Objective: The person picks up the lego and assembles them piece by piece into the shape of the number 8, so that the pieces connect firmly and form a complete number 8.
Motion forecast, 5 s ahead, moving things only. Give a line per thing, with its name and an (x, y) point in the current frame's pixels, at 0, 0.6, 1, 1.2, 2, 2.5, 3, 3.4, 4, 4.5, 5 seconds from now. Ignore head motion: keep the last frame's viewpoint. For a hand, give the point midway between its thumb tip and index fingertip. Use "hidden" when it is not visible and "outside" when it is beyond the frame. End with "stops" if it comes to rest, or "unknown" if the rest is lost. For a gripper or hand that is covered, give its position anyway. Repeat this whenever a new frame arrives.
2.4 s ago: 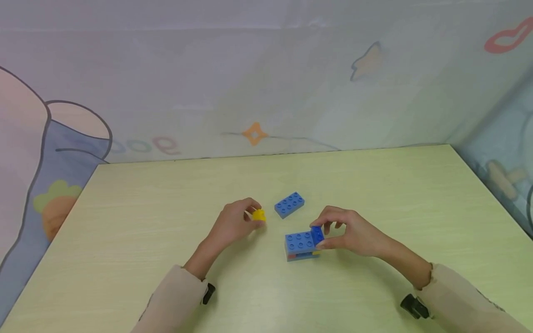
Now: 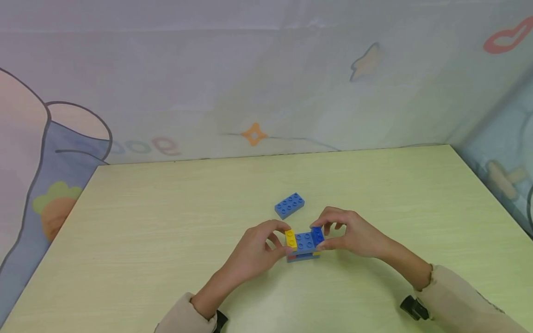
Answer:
right hand: (310, 234) (310, 234) (310, 234) (310, 234) (309, 234) (309, 234) (309, 234) (309, 234) (311, 218) (309, 207) unknown

